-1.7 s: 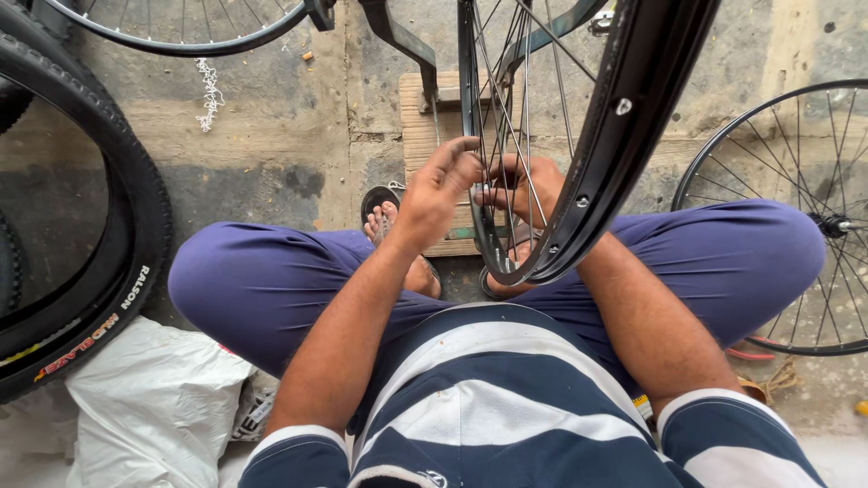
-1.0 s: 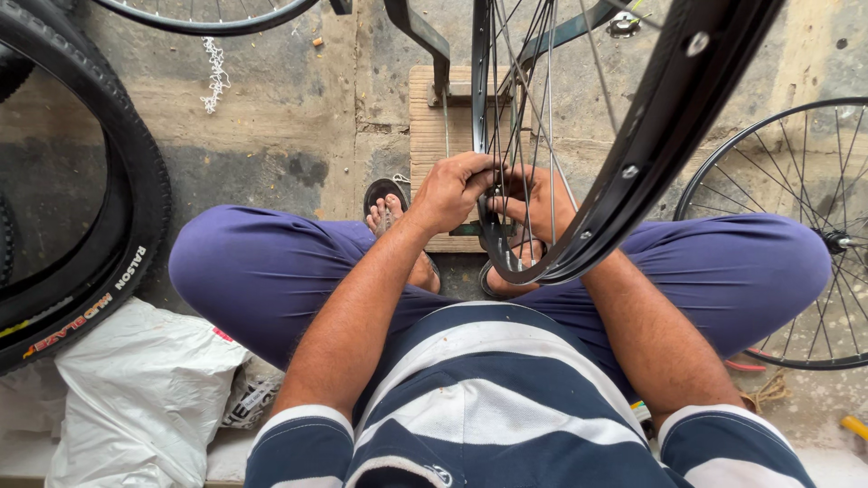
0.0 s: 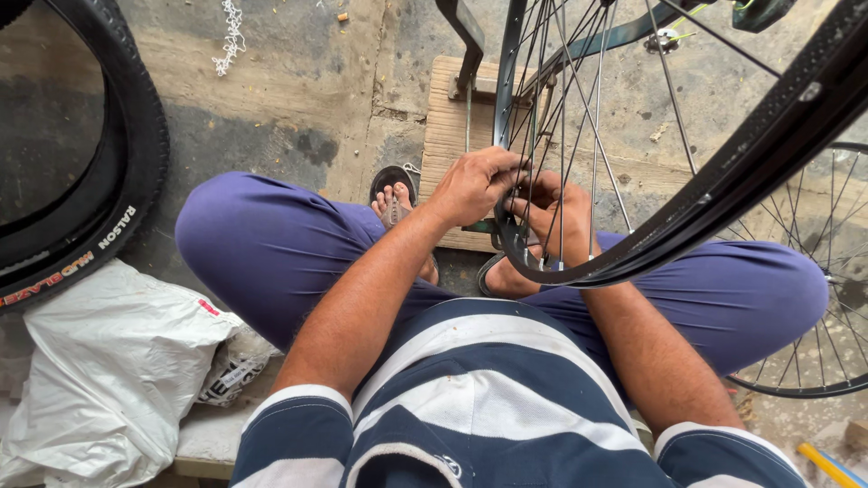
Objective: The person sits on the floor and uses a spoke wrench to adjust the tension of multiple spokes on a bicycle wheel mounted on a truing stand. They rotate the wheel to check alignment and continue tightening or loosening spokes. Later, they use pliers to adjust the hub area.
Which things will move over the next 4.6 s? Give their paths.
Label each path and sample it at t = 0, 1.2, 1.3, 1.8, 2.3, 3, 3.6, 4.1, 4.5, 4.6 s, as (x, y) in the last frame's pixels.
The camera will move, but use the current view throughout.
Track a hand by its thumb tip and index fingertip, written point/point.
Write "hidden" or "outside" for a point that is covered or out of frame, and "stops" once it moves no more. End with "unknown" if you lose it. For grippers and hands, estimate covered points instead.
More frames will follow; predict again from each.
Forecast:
black spoked bicycle wheel: (651, 75) (652, 78) (642, 73) outside stops
small round metal spoke wrench: (515, 197) (540, 153) (545, 154) (561, 162) hidden hidden hidden hidden hidden hidden
left hand: (519, 173)/(527, 161) (602, 285)/(580, 256) (557, 293)/(538, 269) (459, 174)/(451, 158) (475, 174)/(458, 159) (454, 166)/(449, 159) (483, 36)/outside (437, 192)/(443, 210) (416, 196)/(426, 200) (424, 190)/(431, 189)
right hand: (516, 202)/(517, 189) (547, 161)/(552, 142) (554, 161)/(558, 141) (558, 154)/(562, 138) (529, 151)/(524, 169) (521, 188)/(511, 181) (499, 224)/(518, 149) (489, 222)/(514, 155) (481, 225)/(509, 159) (481, 225)/(508, 159)

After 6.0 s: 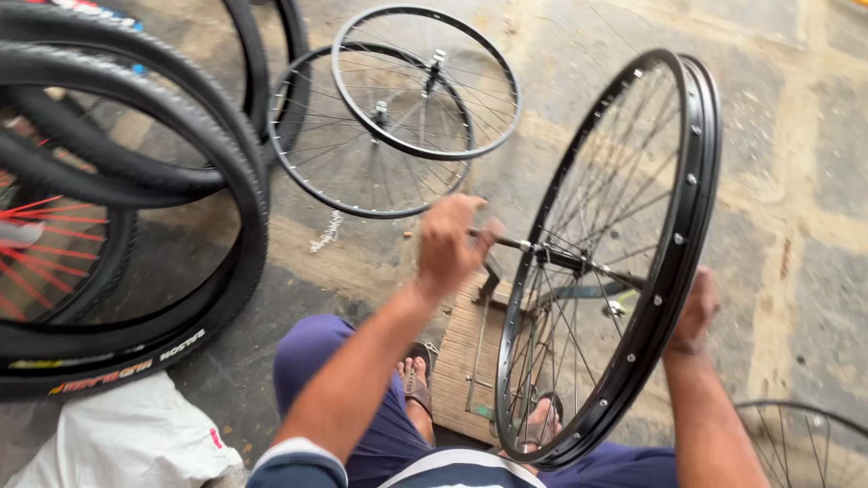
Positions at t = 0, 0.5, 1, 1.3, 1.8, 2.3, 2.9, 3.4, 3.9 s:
black spoked bicycle wheel: (590, 260) (590, 260) (590, 260) (590, 260) (590, 260) (590, 260) (590, 260) (604, 272) (600, 276)
truing stand screw knob: hidden hidden (666, 297) (671, 272) (667, 275) (669, 286) (669, 292) (673, 289) (683, 293)
left hand: (506, 225)/(489, 209) (487, 208)/(475, 217) (487, 211)/(468, 212) (487, 210)/(470, 215) (481, 206)/(455, 207) (484, 199)/(473, 198) (555, 151)/(545, 156) (694, 166)/(611, 106) (679, 170)/(660, 122)
right hand: (674, 262)/(669, 261) (666, 251)/(666, 252) (630, 262)/(642, 275) (633, 262)/(646, 267) (638, 257)/(654, 262) (638, 266)/(664, 249) (655, 280)/(647, 269) (672, 282)/(655, 270) (691, 278)/(674, 260)

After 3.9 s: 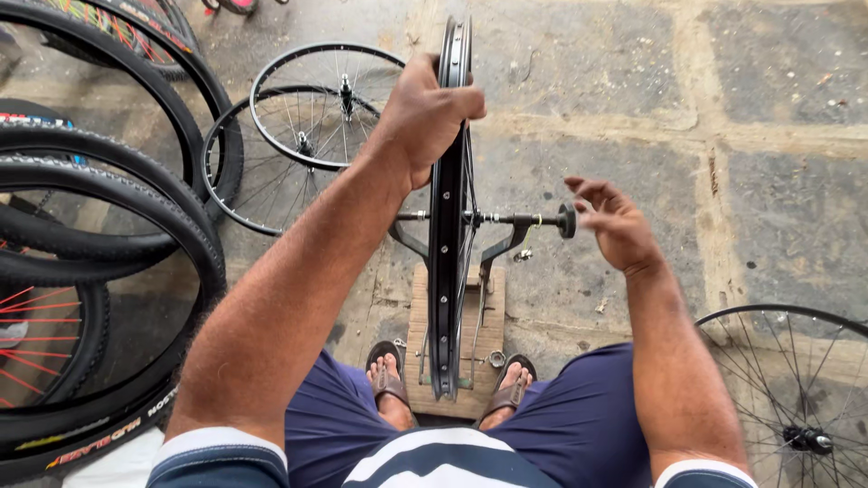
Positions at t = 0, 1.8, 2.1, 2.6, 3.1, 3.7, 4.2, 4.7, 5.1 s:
black spoked bicycle wheel: (452, 217) (256, 88) (242, 118) (245, 127) stops
black spoked bicycle wheel: (803, 434) (803, 434) (803, 434) (803, 434) (803, 434) (843, 423) (801, 216) (543, 103) (512, 113)
left hand: (480, 109)/(463, 75) (134, 78)/(145, 71) (219, 174)/(215, 186) (240, 189)/(234, 183) (192, 279)/(190, 277) (254, 292)/(245, 293) (260, 297)/(253, 299) (251, 306)/(243, 308) (255, 307)/(244, 307)
right hand: (575, 206)/(565, 196) (578, 294)/(597, 268) (571, 299)/(582, 286) (727, 383)/(750, 383) (652, 428)/(671, 433) (753, 416)/(788, 446) (823, 229)/(862, 250) (567, 71)/(579, 71) (470, 110)/(483, 108)

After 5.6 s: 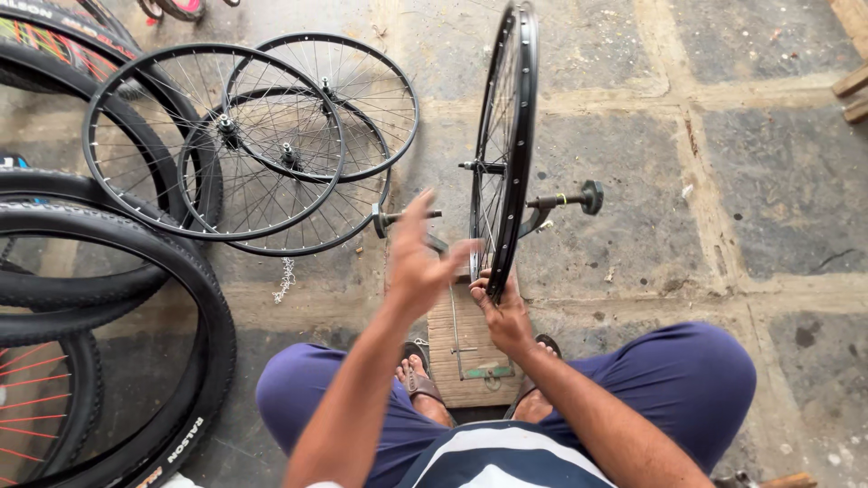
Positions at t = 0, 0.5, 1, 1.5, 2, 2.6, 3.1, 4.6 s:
black spoked bicycle wheel: (502, 163) (475, 173) (497, 199) (530, 191) (518, 208) (575, 201) (564, 206) (539, 204)
left hand: (469, 243)/(426, 195) (495, 278)/(475, 219) (512, 333)/(504, 280) (542, 380)/(531, 323) (370, 290)/(356, 275) (383, 282)/(371, 270) (389, 282)/(378, 274) (391, 295)/(379, 284)
right hand: (473, 289)/(480, 270) (517, 231)/(504, 231) (498, 188)/(482, 202) (502, 197)/(499, 214) (498, 211)/(502, 226) (521, 207)/(518, 221) (517, 209)/(515, 220) (503, 205)/(507, 219)

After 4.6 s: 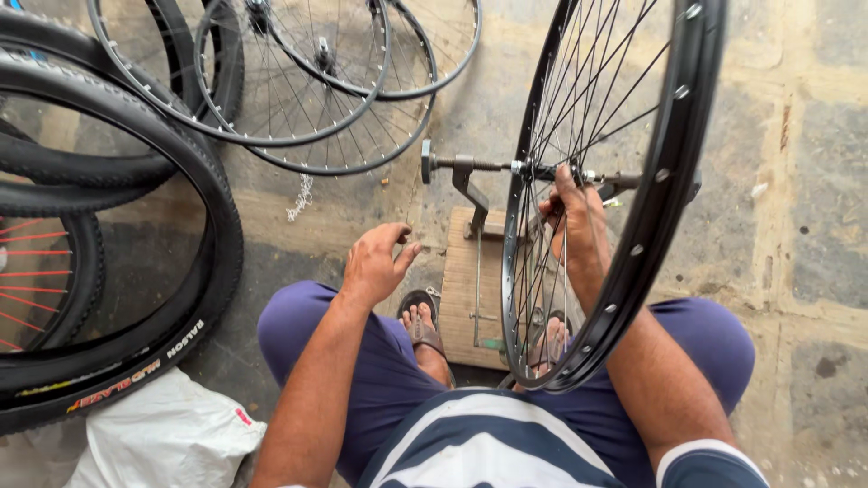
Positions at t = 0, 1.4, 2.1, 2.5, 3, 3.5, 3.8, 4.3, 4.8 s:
truing stand screw knob: (692, 186) (685, 184) (680, 184) (680, 181) (680, 181) (680, 181) (680, 181) (679, 183) (672, 186)
left hand: (417, 245)/(406, 229) (538, 187)/(544, 150) (531, 189)/(534, 160) (529, 187)/(541, 152) (526, 181)/(547, 141) (531, 200)/(531, 163) stops
right hand: (566, 171)/(564, 187) (663, 204)/(678, 163) (697, 184)/(673, 170) (607, 246)/(590, 251) (524, 319)/(518, 313) (525, 327)/(518, 291) (526, 322)/(516, 305) (654, 225)/(679, 181) (694, 177)/(672, 176)

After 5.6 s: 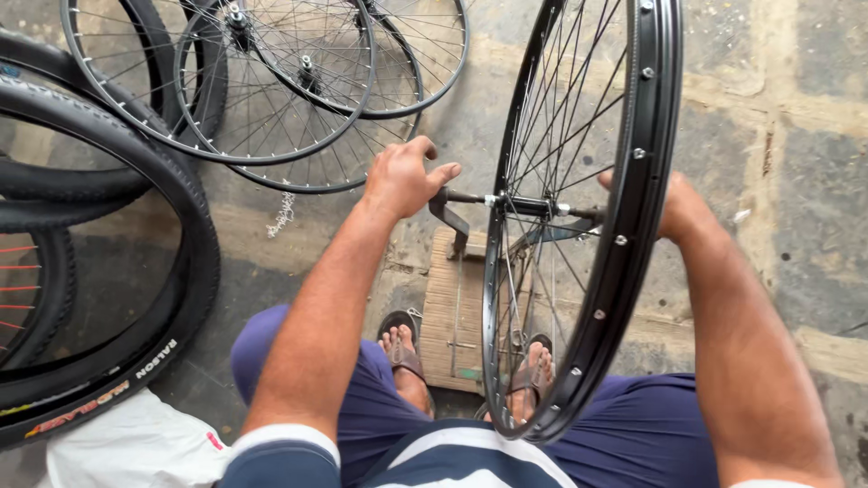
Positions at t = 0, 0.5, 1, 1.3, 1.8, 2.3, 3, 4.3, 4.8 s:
truing stand screw knob: (665, 206) hidden hidden hidden hidden hidden (643, 200) (638, 214) (642, 206)
left hand: (458, 168)/(430, 153) (454, 167)/(431, 151) (456, 169)/(432, 150) (455, 168)/(432, 152) (457, 163)/(433, 155) (456, 163)/(433, 146) (435, 167)/(427, 166) (442, 163)/(424, 178) (440, 161)/(422, 177)
right hand: (595, 197)/(606, 181) (632, 167)/(639, 188) (604, 192)/(634, 204) (631, 173)/(643, 182) unknown

